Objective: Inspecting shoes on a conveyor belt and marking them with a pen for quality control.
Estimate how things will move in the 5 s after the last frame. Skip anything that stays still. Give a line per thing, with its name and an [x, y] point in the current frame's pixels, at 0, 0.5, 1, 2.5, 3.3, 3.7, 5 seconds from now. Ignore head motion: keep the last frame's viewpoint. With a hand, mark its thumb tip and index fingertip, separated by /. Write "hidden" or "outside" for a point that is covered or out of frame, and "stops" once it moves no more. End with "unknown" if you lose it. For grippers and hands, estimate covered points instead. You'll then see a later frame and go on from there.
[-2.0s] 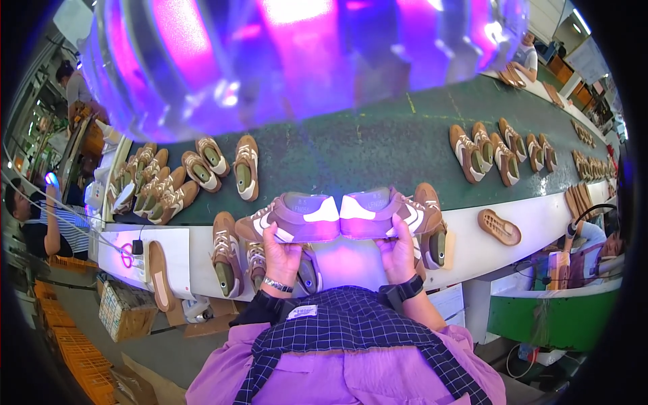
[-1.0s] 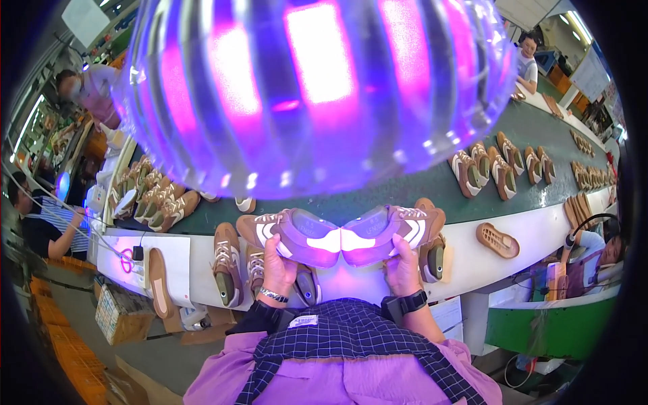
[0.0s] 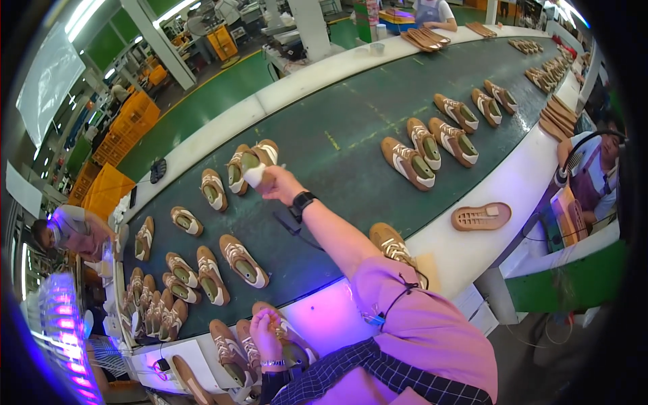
brown and white sneaker: [407, 163] [402, 163] [399, 173] [293, 297] [280, 333] [270, 326] hidden
brown and white sneaker: [424, 143] [424, 143] [424, 143] [358, 264] [320, 320] [349, 287] [365, 273]
left hand: [265, 315]/[267, 312] [299, 298]/[303, 296] [314, 270]/[317, 267] [276, 304]/[309, 281] [266, 361]/[280, 329] [252, 333]/[262, 311] unknown
right hand: [269, 169]/[263, 173] [414, 172]/[428, 169] [392, 185]/[403, 183] [393, 283]/[376, 257] [341, 344]/[320, 329] [351, 295]/[338, 282] [361, 285]/[350, 278]

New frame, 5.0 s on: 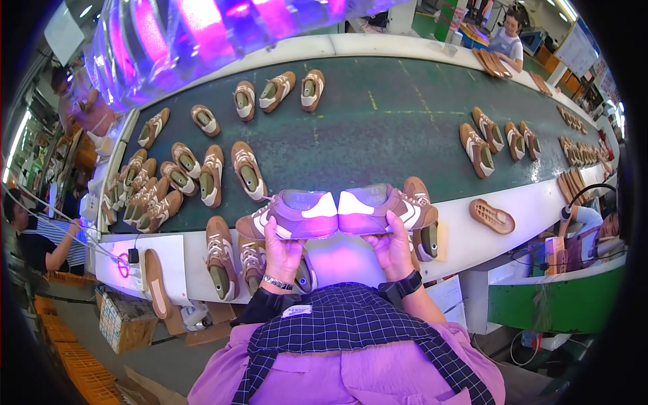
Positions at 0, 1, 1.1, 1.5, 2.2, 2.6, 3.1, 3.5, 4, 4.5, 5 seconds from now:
brown and white sneaker: hidden [286, 217] [286, 217] [279, 181] [281, 157] stops
brown and white sneaker: [387, 212] [396, 210] [397, 210] [386, 229] [317, 87] [323, 92] stops
brown and white sneaker: [476, 150] [476, 150] [476, 150] [476, 150] [476, 150] [476, 150] [466, 152] [403, 152] [338, 187] [349, 185] [344, 195]
brown and white sneaker: [488, 130] [488, 130] [488, 130] [488, 130] [488, 130] [488, 130] [488, 130] [488, 130] [479, 129] [461, 146] [399, 186]
right hand: [392, 212]/[379, 205] [394, 216]/[387, 206] [395, 217]/[388, 207] [399, 230]/[383, 220] [349, 83]/[337, 85] [422, 129]/[422, 130] [464, 164]/[468, 165] [434, 161]/[423, 161] [483, 139]/[490, 136] [467, 147]/[461, 148] [432, 217]/[408, 187]

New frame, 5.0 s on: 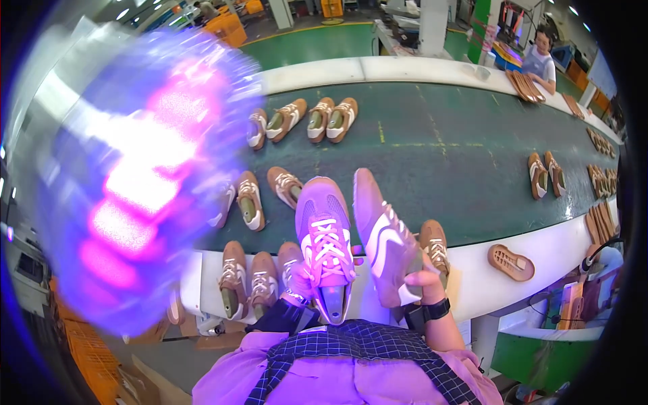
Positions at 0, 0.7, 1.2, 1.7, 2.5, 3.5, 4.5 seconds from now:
brown and white sneaker: [325, 243] [285, 256] [310, 249] [295, 246] [299, 246] [309, 260] [328, 184]
brown and white sneaker: [386, 238] [313, 265] [367, 262] [382, 255] [382, 255] [373, 273] [359, 160]
left hand: [310, 250]/[343, 238] [263, 270]/[276, 256] [279, 259]/[310, 246] [275, 249]/[288, 240] [281, 249]/[295, 244] [284, 249]/[294, 244] [274, 269]/[277, 264]
right hand: [414, 277]/[398, 238] [344, 297]/[342, 256] [390, 268]/[375, 250] [392, 255]/[389, 243] [389, 256]/[388, 245] [391, 263]/[395, 251] [394, 150]/[393, 149]

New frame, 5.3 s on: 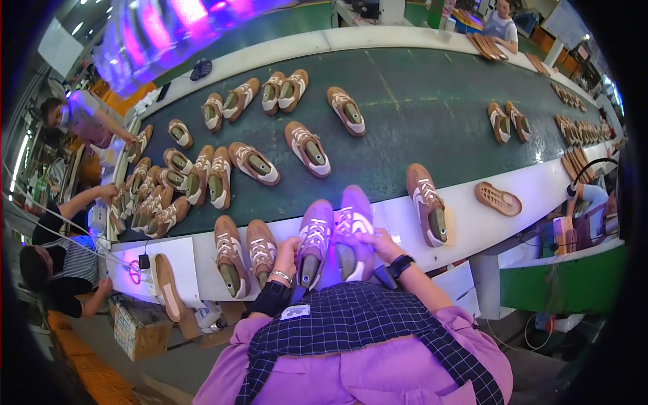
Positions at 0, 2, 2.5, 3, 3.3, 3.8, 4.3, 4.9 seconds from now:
brown and white sneaker: [314, 244] [295, 211] [297, 213] [293, 213] [300, 219] [314, 238] [318, 225] [320, 221]
brown and white sneaker: [354, 233] [383, 194] [385, 195] [388, 194] [389, 191] [390, 212] [394, 203] [394, 202]
left hand: [299, 238]/[302, 240] [281, 212]/[291, 205] [283, 214]/[293, 206] [283, 214]/[290, 206] [271, 211]/[289, 197] [297, 212]/[336, 222] [300, 214]/[341, 225] [294, 213]/[331, 215]
right hand: [361, 235]/[357, 232] [390, 201]/[383, 195] [391, 203]/[383, 196] [391, 206]/[384, 197] [405, 206]/[391, 192] [401, 208]/[363, 219] [414, 206]/[362, 224] [407, 209]/[374, 217]

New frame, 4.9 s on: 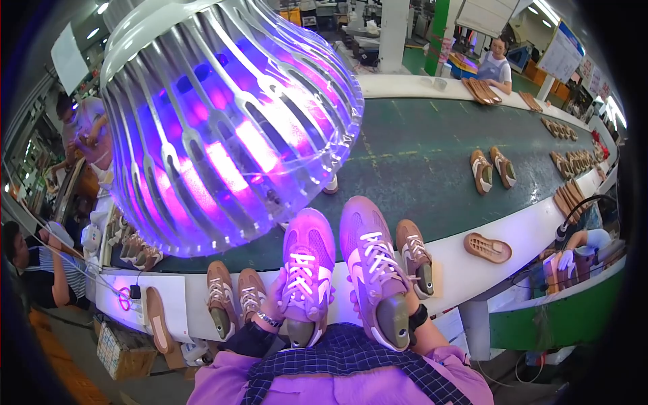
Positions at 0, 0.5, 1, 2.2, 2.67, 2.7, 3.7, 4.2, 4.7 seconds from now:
brown and white sneaker: [306, 276] [303, 265] [310, 266] [312, 272] [266, 278] [265, 278] [287, 201] stops
brown and white sneaker: [374, 271] [363, 261] [368, 261] [372, 268] [386, 264] [386, 264] [374, 241] [337, 149] [337, 149]
brown and white sneaker: [252, 296] [252, 296] [252, 296] [252, 296] [252, 296] [252, 296] [252, 296] [257, 308] [256, 307]
left hand: [281, 269]/[317, 272] [299, 276]/[296, 254] [310, 270]/[303, 254] [307, 285]/[302, 262] [265, 280]/[294, 267] [265, 280]/[294, 267] [286, 240]/[292, 247] [254, 306]/[239, 301] [267, 326]/[245, 313]
right hand: [389, 270]/[358, 275] [368, 289]/[379, 256] [370, 281]/[378, 257] [376, 281]/[379, 264] [400, 268]/[380, 268] [403, 266]/[379, 268] [397, 229]/[380, 227] [386, 207]/[396, 194] [418, 281]/[426, 269]

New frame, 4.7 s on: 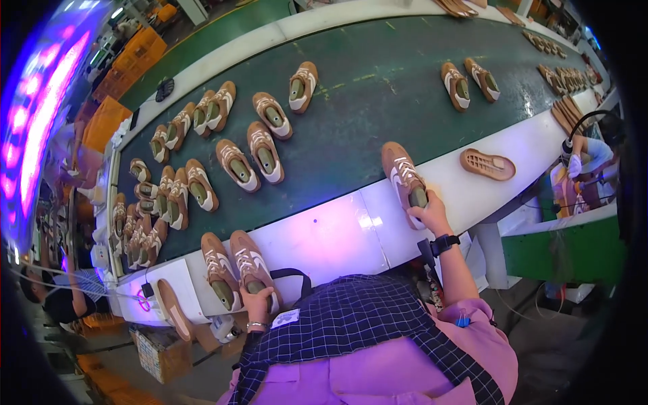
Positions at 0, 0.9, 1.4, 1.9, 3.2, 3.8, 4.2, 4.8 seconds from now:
brown and white sneaker: [253, 269] [284, 228] [281, 223] [306, 233] [303, 219] [303, 219] [303, 219] [306, 238]
brown and white sneaker: [405, 183] [333, 211] [338, 203] [339, 223] [338, 226] [344, 223] [352, 225] [386, 227]
left hand: [268, 287]/[246, 279] [286, 277]/[287, 246] [290, 261]/[270, 232] [306, 252]/[292, 237] [345, 241]/[326, 229] [327, 248]/[329, 224] [338, 251]/[336, 227] [306, 249]/[304, 239]
right hand: [412, 210]/[420, 195] [365, 252]/[345, 217] [356, 240]/[357, 210] [347, 254]/[351, 226] [357, 243]/[361, 232] [368, 248]/[366, 225] [362, 236]/[358, 222] [401, 224]/[385, 223]

